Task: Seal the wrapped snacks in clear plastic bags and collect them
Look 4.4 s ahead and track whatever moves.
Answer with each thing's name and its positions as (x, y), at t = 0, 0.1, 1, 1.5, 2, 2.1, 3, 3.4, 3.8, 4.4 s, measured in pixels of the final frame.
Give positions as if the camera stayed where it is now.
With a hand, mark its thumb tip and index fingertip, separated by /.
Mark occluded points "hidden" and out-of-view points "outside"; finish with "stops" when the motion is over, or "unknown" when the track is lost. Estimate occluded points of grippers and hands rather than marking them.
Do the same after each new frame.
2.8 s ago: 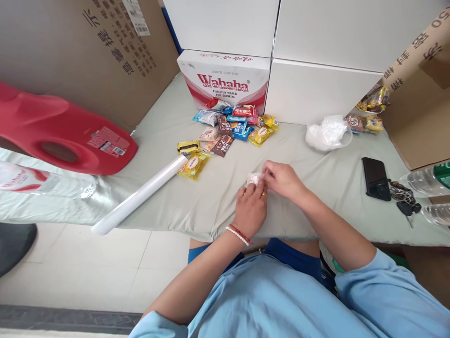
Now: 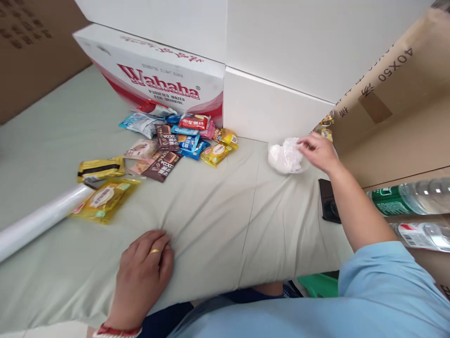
clear plastic sheet: (294, 148) (289, 152) (250, 202) (210, 252) (214, 286) (213, 273) (241, 275) (229, 253) (206, 254) (231, 258)
left hand: (168, 245)/(172, 240) (167, 246)/(172, 240) (160, 250)/(169, 246) (203, 268)/(200, 264) (205, 294)/(198, 287) (193, 294)/(187, 288) (235, 272)/(240, 255) (228, 280)/(223, 279) (206, 271)/(208, 275) (193, 285)/(193, 283)
right hand: (300, 145)/(296, 141) (286, 160)/(283, 155) unknown

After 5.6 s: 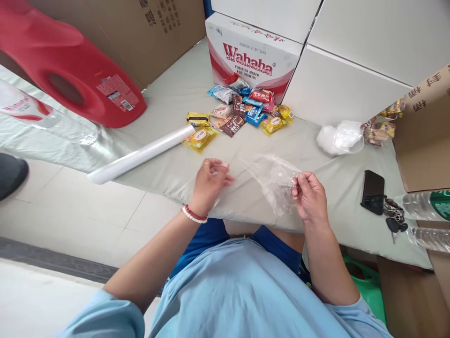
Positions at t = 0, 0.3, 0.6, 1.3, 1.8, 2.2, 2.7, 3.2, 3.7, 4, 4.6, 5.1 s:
clear plastic sheet: (273, 180) (269, 193) (277, 179) (257, 179) (270, 172) (267, 160) (269, 177) (273, 186) (272, 178) (273, 188) (270, 175) (270, 167)
left hand: (229, 163)/(227, 164) (265, 177)/(260, 186) (253, 171)/(244, 175) (242, 163)/(236, 165) (239, 169)/(233, 159) (237, 171)/(235, 159) (232, 162)/(234, 160) (258, 181)/(254, 189) (251, 197)/(240, 199) (247, 202)/(234, 199) (245, 201)/(241, 189) (231, 178)/(231, 174)
right hand: (298, 173)/(299, 180) (292, 178)/(293, 184) (312, 175)/(312, 178) (282, 192)/(274, 186) (303, 182)/(296, 175) (269, 172)/(264, 163) (267, 203)/(259, 200) (259, 219)/(252, 215) (283, 187)/(291, 176) (299, 197)/(305, 188) (257, 141)/(260, 143) (240, 171)/(240, 160)

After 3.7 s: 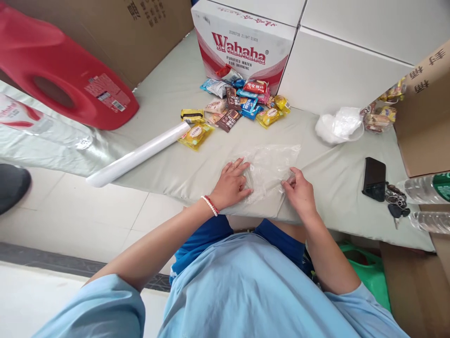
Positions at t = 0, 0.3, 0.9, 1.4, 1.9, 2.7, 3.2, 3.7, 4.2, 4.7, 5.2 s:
clear plastic sheet: (271, 171) (272, 181) (268, 168) (268, 160) (263, 166) (255, 167) (258, 168) (253, 158) (265, 163) (264, 159) (265, 168)
brown cocoa snack packets: (229, 118) (229, 118) (229, 118) (229, 118) (229, 118) (224, 120) (234, 99) (236, 93) (313, 153) (296, 142) (258, 163)
left hand: (250, 191)/(239, 194) (247, 196)/(234, 194) (245, 195)/(240, 184) (230, 173)/(229, 170) (250, 162)/(249, 152) (244, 165)/(242, 148) (244, 165)/(242, 149) (243, 166)/(242, 149) (246, 167)/(242, 150) (250, 173)/(243, 149) (251, 178)/(243, 149)
right hand: (282, 180)/(290, 168) (299, 188)/(304, 180) (254, 135)/(257, 137) (238, 165)/(238, 155) (258, 187)/(251, 175) (234, 120)/(225, 115) (233, 96)/(240, 100) (239, 106)/(243, 101) (312, 158)/(316, 149) (295, 146)/(297, 133) (259, 169)/(260, 155)

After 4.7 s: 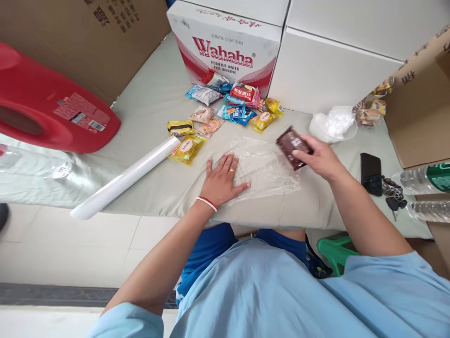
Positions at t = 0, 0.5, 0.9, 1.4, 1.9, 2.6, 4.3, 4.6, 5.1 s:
clear plastic sheet: (262, 167) (264, 176) (263, 178) (262, 180) (263, 180) (265, 183) (255, 177) (259, 175) (268, 173)
brown cocoa snack packets: (294, 148) (256, 171) (261, 173) (259, 176) (257, 176) (263, 178) (259, 175) (260, 175) (267, 172)
left hand: (249, 183)/(239, 158) (251, 188)/(239, 158) (252, 188)/(239, 158) (244, 177)/(238, 158) (239, 175)/(238, 159) (223, 206)/(225, 207) (230, 159)/(225, 162) (245, 173)/(244, 173) (262, 187)/(267, 183)
right hand: (293, 153)/(293, 138) (258, 178)/(257, 163) (264, 182)/(264, 169) (262, 184)/(260, 172) (261, 184)/(261, 173) (295, 217)/(290, 214) (263, 188)/(252, 182) (263, 195)/(256, 189) (284, 178)/(288, 175)

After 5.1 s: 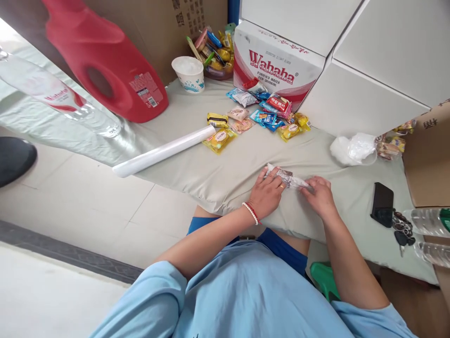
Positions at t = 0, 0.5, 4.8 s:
clear plastic sheet: (286, 177) (267, 170) hidden
brown cocoa snack packets: (285, 177) (268, 170) hidden
pink plastic bowl: (218, 69) (218, 69) (212, 92)
bunch of assorted snack packets: (214, 48) (214, 48) (218, 77)
left hand: (280, 189)/(284, 186) (271, 187)/(273, 191) (236, 105)/(233, 104)
right hand: (300, 185)/(303, 184) (271, 171)/(268, 171) (325, 205)/(322, 201)

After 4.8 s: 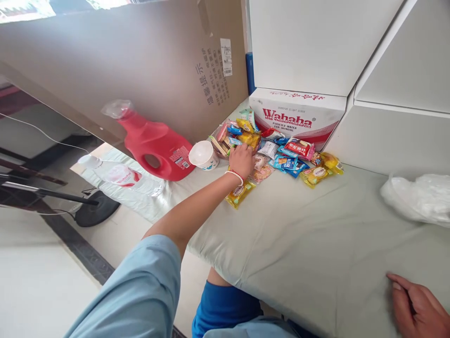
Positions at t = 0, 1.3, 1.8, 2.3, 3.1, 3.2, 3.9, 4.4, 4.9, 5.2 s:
pink plastic bowl: (231, 150) (285, 126) (369, 256) (384, 269) (418, 299) stops
bunch of assorted snack packets: (237, 133) (288, 151) (280, 159) stops
white paper cup: (204, 156) (204, 156) (204, 156) (205, 159) (309, 278) (306, 267) (294, 260) (287, 257) (283, 268) (277, 256)
crumpled wad of plastic film: (201, 153) (201, 153) (201, 153) (204, 154) (310, 282) (306, 271) (289, 259) outside (428, 196) (442, 198)
left hand: (253, 155)/(252, 154) (254, 142)/(266, 134) unknown
right hand: (393, 289)/(386, 277) (405, 292)/(391, 278) outside/(407, 293) unknown

